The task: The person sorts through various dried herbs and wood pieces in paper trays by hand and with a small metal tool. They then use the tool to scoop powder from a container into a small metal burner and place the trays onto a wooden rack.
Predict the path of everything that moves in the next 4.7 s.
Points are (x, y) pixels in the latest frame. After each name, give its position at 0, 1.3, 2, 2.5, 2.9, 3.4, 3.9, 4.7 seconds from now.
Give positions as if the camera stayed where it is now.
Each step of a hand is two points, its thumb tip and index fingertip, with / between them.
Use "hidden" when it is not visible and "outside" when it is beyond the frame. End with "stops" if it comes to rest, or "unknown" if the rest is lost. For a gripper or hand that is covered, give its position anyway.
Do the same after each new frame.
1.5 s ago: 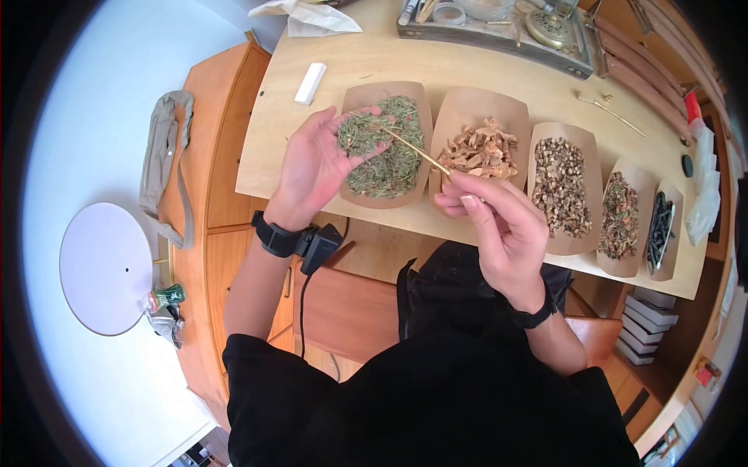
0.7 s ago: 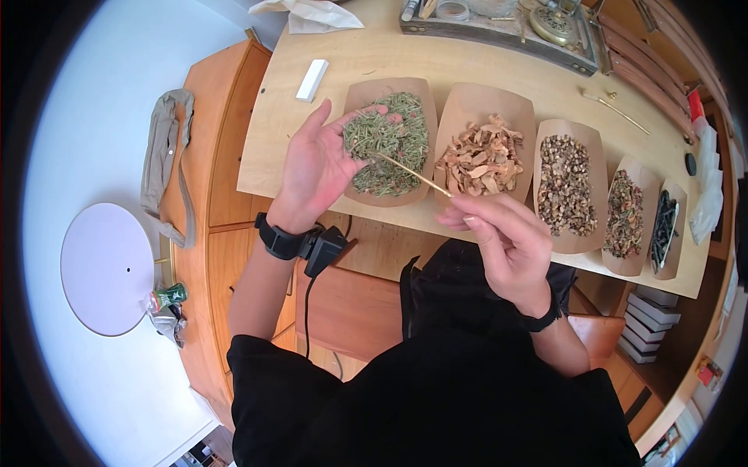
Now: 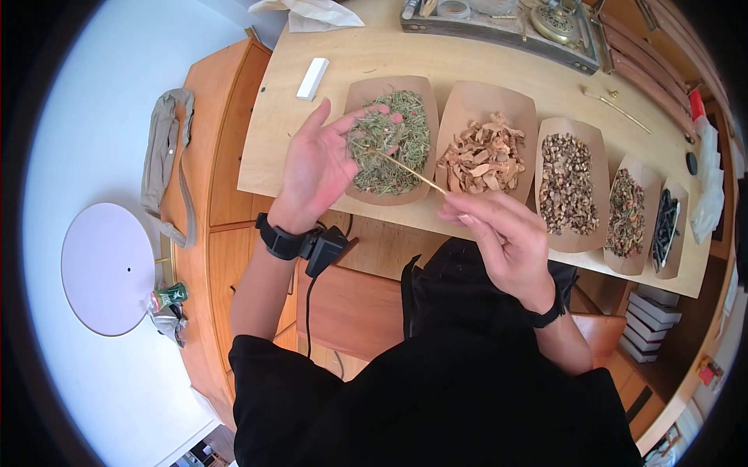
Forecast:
long thin brass spoon: (416, 174) (420, 180) (420, 180) (434, 168) (421, 186) (432, 188) (437, 187) (439, 189)
left hand: (329, 98)/(388, 107) (332, 101)/(389, 111) (330, 99)/(390, 110) (326, 99)/(386, 111) (329, 98)/(389, 110) (349, 134)/(383, 108) (368, 140)/(382, 106) (399, 136)/(408, 110)
right hand: (463, 216)/(451, 193) (468, 224)/(456, 202) (467, 225)/(457, 204) (473, 218)/(464, 193) (464, 232)/(455, 210) (478, 229)/(466, 208) (482, 226)/(473, 205) (483, 232)/(474, 210)

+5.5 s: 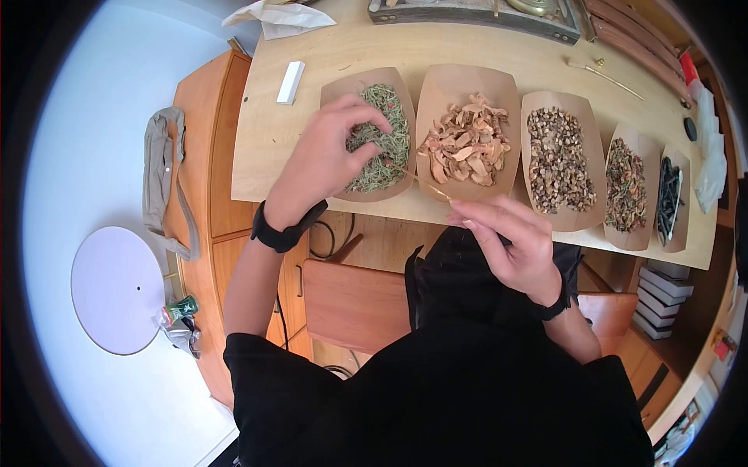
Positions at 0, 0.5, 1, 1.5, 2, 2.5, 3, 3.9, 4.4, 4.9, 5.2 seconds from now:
long thin brass spoon: (423, 183) (421, 182) (424, 181) (422, 182) (422, 183) (436, 181) (441, 183) (435, 187) stops
handful of dried green herbs: (368, 135) (349, 113) (349, 114) (356, 113) (373, 143) (377, 137) (363, 124) (339, 101) (338, 94) (373, 139) (373, 139)
left hand: (375, 148)/(384, 128) (355, 113)/(362, 96) (352, 109)/(362, 99) (352, 105)/(359, 87) (364, 172)/(405, 113) (370, 156)/(393, 124) (366, 136)/(379, 117) (350, 102)/(370, 88) (346, 89)/(368, 74) (355, 97)/(373, 81) (357, 131)/(378, 98)
right hand: (468, 222)/(456, 201) (466, 222)/(455, 201) (468, 222)/(457, 201) (467, 223)/(455, 202) (464, 225)/(455, 204) (479, 223)/(468, 204) (483, 224)/(473, 205) (481, 230)/(471, 209) stops

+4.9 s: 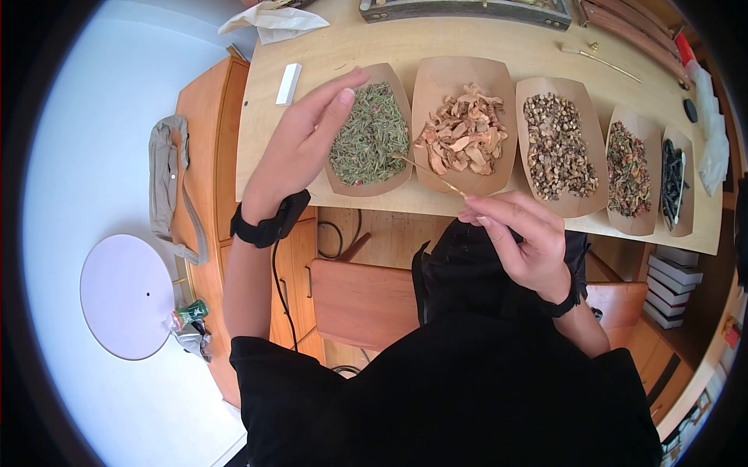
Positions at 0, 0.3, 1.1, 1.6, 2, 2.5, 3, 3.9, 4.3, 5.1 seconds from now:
long thin brass spoon: (434, 175) (431, 176) (433, 174) (412, 161) (419, 169) (439, 175) (439, 182) (434, 189) (428, 188) (427, 191)
handful of dried green herbs: (367, 131) (367, 131) (365, 133) (356, 126) (370, 137) (370, 137) (369, 132) (349, 109) stops
left hand: (348, 93)/(366, 77) (354, 127)/(373, 94) (380, 140)/(377, 115) (353, 136)/(361, 102) (365, 160)/(381, 99) (385, 166)/(393, 111) (375, 151)/(384, 118) (366, 106)/(372, 95) (355, 100)/(367, 90) (344, 99)/(367, 81)
right hand: (480, 217)/(471, 198) (479, 218)/(468, 199) (479, 216)/(470, 197) (444, 202)/(439, 176) (451, 207)/(445, 181) (469, 213)/(465, 187) (472, 225)/(471, 202) (472, 230)/(470, 208) (468, 232)/(467, 210) unknown

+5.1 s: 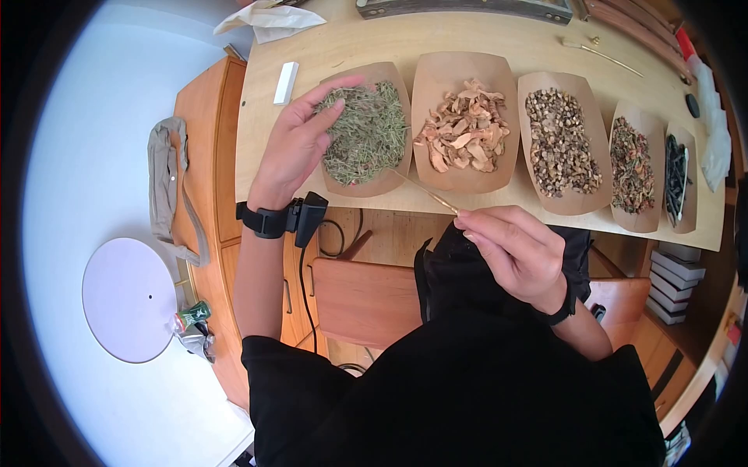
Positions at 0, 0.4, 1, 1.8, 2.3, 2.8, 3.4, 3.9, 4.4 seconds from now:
handful of dried green herbs: (346, 110) (343, 110) (332, 110) (364, 133) hidden hidden hidden hidden hidden
left hand: (343, 98)/(365, 78) (335, 89)/(354, 75) (310, 82)/(343, 73) (307, 92)/(350, 71) (343, 99)/(352, 72) (359, 116)/(354, 87) (349, 105)/(356, 84) (356, 110)/(357, 105) (319, 163)/(303, 149)

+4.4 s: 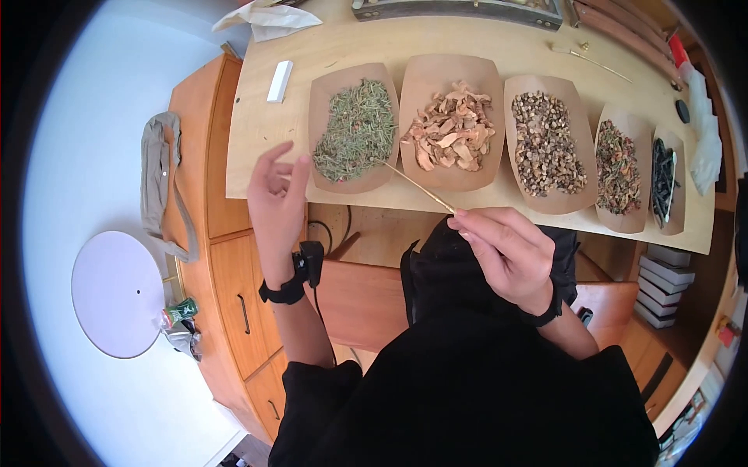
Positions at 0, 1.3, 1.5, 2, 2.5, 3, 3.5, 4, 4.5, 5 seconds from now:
long thin brass spoon: (420, 187) (594, 187) (591, 188) (588, 182) (641, 193) (505, 288) (493, 299) (471, 292) (509, 257) (532, 227)
paper tray of green herbs: (354, 128) (485, 368) (498, 403) (548, 414) (475, 284) (459, 259) (442, 247) (436, 241) stops
left hand: (309, 159)/(293, 145) (398, 386)/(416, 351) (415, 424)/(437, 389) (392, 458)/(407, 414) (405, 317)/(412, 285) (407, 294)/(408, 261) (412, 304)/(395, 253) (415, 307)/(389, 249) stops
right hand: (462, 232)/(459, 211) (636, 246)/(631, 220) (635, 252)/(630, 225) (635, 250)/(629, 220) (677, 292)/(677, 259) (559, 306)/(552, 287) (530, 325)/(514, 302) (502, 308)/(487, 300) (543, 277)/(530, 264) (579, 269)/(562, 239)

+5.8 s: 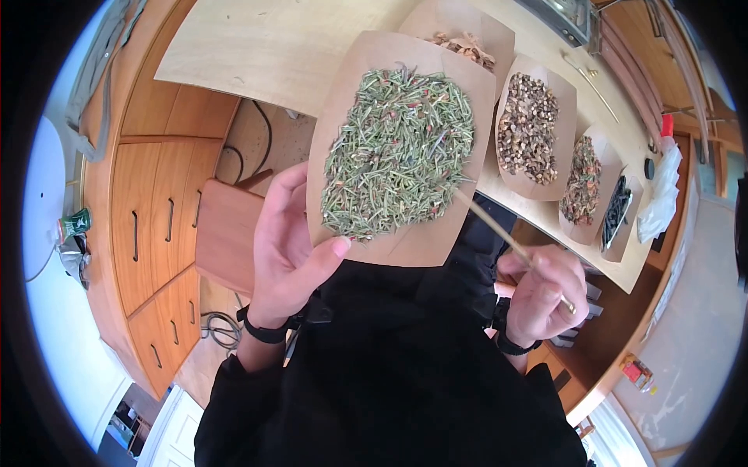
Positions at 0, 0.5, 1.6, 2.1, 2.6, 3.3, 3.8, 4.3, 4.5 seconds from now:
long thin brass spoon: (505, 236) (492, 239) (490, 225) (512, 217) (496, 221) (498, 215) (490, 240) (487, 259) (458, 279)
paper tray of green herbs: (400, 151) (398, 151) (411, 209) (408, 180) (417, 190) (423, 196) stops
left hand: (345, 244)/(319, 159) (343, 244)/(318, 160) (327, 257)/(337, 185) (342, 259)/(332, 177) (352, 266)/(341, 179) (351, 269)/(345, 186) (354, 272)/(350, 188) stops
right hand: (542, 285)/(528, 252) (533, 280)/(519, 251) (531, 251)/(512, 234) (550, 252)/(539, 229) (532, 256)/(526, 226) (541, 259)/(526, 229) (550, 268)/(523, 246) (541, 295)/(513, 271) (511, 310)/(485, 285)

